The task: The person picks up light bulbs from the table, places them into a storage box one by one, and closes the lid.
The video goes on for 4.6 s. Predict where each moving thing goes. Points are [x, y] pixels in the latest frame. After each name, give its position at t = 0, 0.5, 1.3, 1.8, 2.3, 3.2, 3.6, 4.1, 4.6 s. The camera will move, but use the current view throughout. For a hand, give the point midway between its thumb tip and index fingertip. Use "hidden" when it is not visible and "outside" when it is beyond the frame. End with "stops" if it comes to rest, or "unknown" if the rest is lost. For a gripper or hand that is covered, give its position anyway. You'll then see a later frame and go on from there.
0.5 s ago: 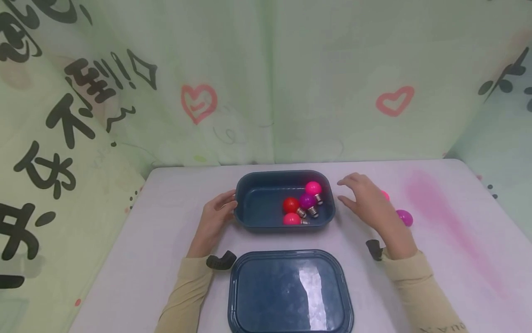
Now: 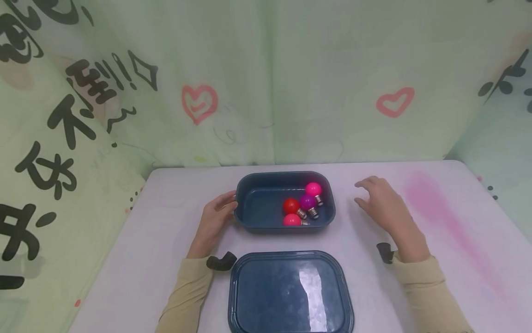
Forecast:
pink light bulb: [379, 200] [376, 199] [373, 200] [363, 196] [348, 195] [328, 194] [318, 196] [315, 200] [311, 201]
right hand: [362, 193] [374, 196] [374, 201] [364, 196] [349, 195] [328, 195] [321, 198] [318, 201] [316, 203]

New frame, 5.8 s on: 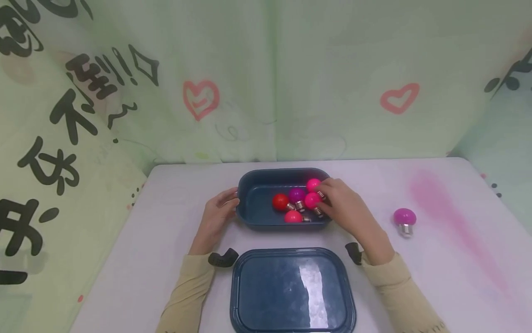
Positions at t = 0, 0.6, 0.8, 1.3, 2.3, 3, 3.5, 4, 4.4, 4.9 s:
purple light bulb: [405, 221] [405, 221] [405, 221] [404, 220] [403, 218] [398, 211] [381, 203] [367, 197] [354, 194] [335, 193]
right hand: [325, 199] [343, 200] [350, 200] [373, 199] [403, 214] [397, 210] [380, 204] [367, 199] [355, 197] [338, 195]

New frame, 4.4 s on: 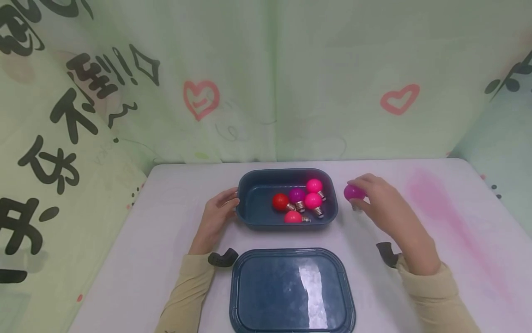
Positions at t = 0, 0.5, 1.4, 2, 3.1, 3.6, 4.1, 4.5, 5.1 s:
purple light bulb: [354, 194] [335, 193] [312, 200] [305, 203] [297, 203] stops
left hand: [247, 194] [247, 194] [247, 193] [247, 193] [247, 194] [247, 194] [247, 194] [242, 192] [236, 197]
right hand: [355, 197] [338, 196] [317, 203] [309, 205] [300, 204] [301, 202] [307, 202] [313, 203] [331, 207]

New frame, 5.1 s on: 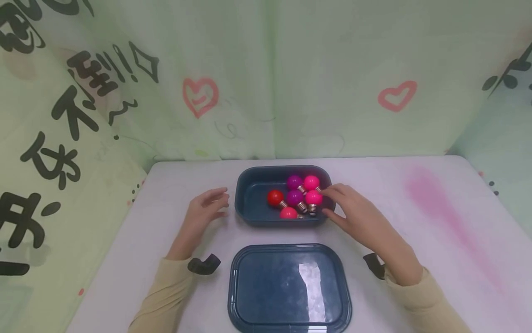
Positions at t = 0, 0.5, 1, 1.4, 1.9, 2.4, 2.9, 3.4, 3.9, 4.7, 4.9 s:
dark blue box lid: [289, 288] [289, 288] [289, 288] [289, 288] [289, 288] [289, 288] [290, 287] [289, 286] [289, 285] [290, 277] [290, 276]
left hand: [235, 194] [232, 203] [233, 220] [235, 233] [237, 245] [239, 257] [241, 258] [242, 258] [242, 258] [240, 251] [240, 249]
right hand: [328, 203] [342, 213] [351, 226] [347, 239] [343, 250] [341, 254] [341, 260] [342, 260] [341, 259] [343, 251] [345, 250]

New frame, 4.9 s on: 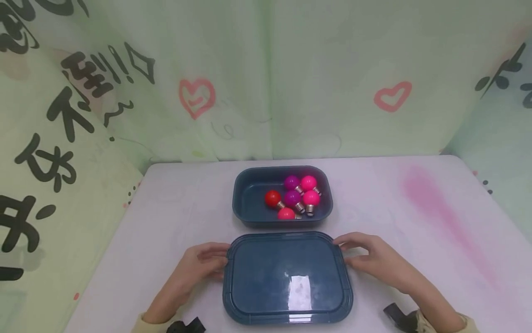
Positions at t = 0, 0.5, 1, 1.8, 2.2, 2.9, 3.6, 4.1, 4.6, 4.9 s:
dark blue box lid: [288, 277] [289, 274] [290, 269] [291, 259] [291, 251] [292, 235] [291, 225] [290, 222] [288, 217] [287, 218]
left hand: [237, 250] [237, 246] [238, 246] [238, 240] [237, 236] [237, 232] [237, 230] stops
right hand: [343, 250] [344, 249] [346, 246] [350, 240] [351, 238] [351, 234] [352, 229] stops

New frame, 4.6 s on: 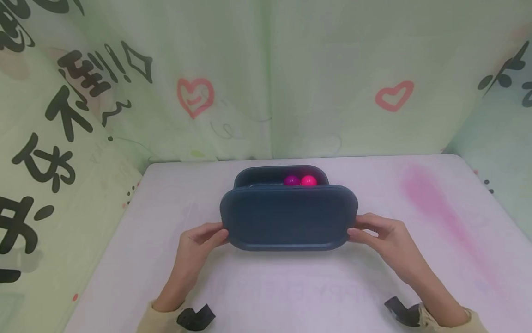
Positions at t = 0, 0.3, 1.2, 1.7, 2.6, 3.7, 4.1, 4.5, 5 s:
dark blue box lid: [288, 217] [288, 218] [289, 221] [289, 223] [285, 215] [282, 205] [282, 201] [282, 198] [282, 195]
left hand: [236, 227] [237, 226] [239, 224] [240, 223] [239, 216] [238, 206] [239, 202] [241, 199] [241, 196]
right hand: [352, 227] [352, 225] [349, 216] [348, 217] [342, 211] [337, 201] [336, 197] [335, 195] [335, 191]

